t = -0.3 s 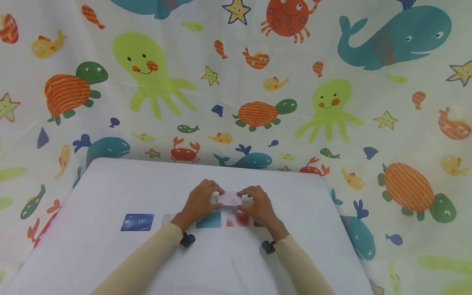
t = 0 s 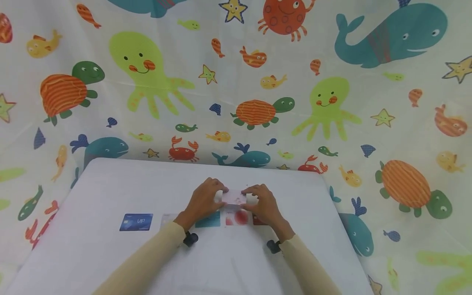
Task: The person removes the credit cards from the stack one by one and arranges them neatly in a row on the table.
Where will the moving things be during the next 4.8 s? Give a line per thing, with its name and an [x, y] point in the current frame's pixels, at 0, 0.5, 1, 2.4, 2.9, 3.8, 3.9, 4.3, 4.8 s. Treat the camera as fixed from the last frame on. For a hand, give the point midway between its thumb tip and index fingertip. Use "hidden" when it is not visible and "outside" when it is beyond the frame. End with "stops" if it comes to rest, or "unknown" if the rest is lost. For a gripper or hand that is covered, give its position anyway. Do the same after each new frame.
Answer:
pale pink patterned card: [234, 197] [242, 201] [248, 205] [265, 209] [270, 212] [279, 212] [280, 212] [283, 213] [286, 214]
left hand: [224, 198] [231, 201] [238, 205] [255, 209] [259, 211] [268, 211] [268, 212] [271, 213] [275, 214]
right hand: [236, 199] [244, 202] [250, 206] [267, 211] [273, 212] [281, 213] [282, 213] [285, 213] [288, 215]

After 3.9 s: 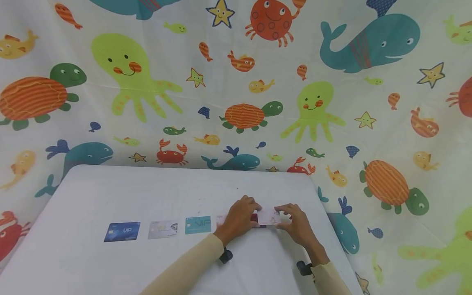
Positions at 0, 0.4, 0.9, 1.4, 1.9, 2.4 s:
pale pink patterned card: [269, 216] [272, 217] [276, 218] [277, 217] [280, 220] [281, 221]
left hand: [258, 217] [261, 217] [265, 219] [265, 217] [269, 221] [270, 223]
right hand: [271, 217] [274, 218] [278, 219] [279, 218] [281, 221] [282, 222]

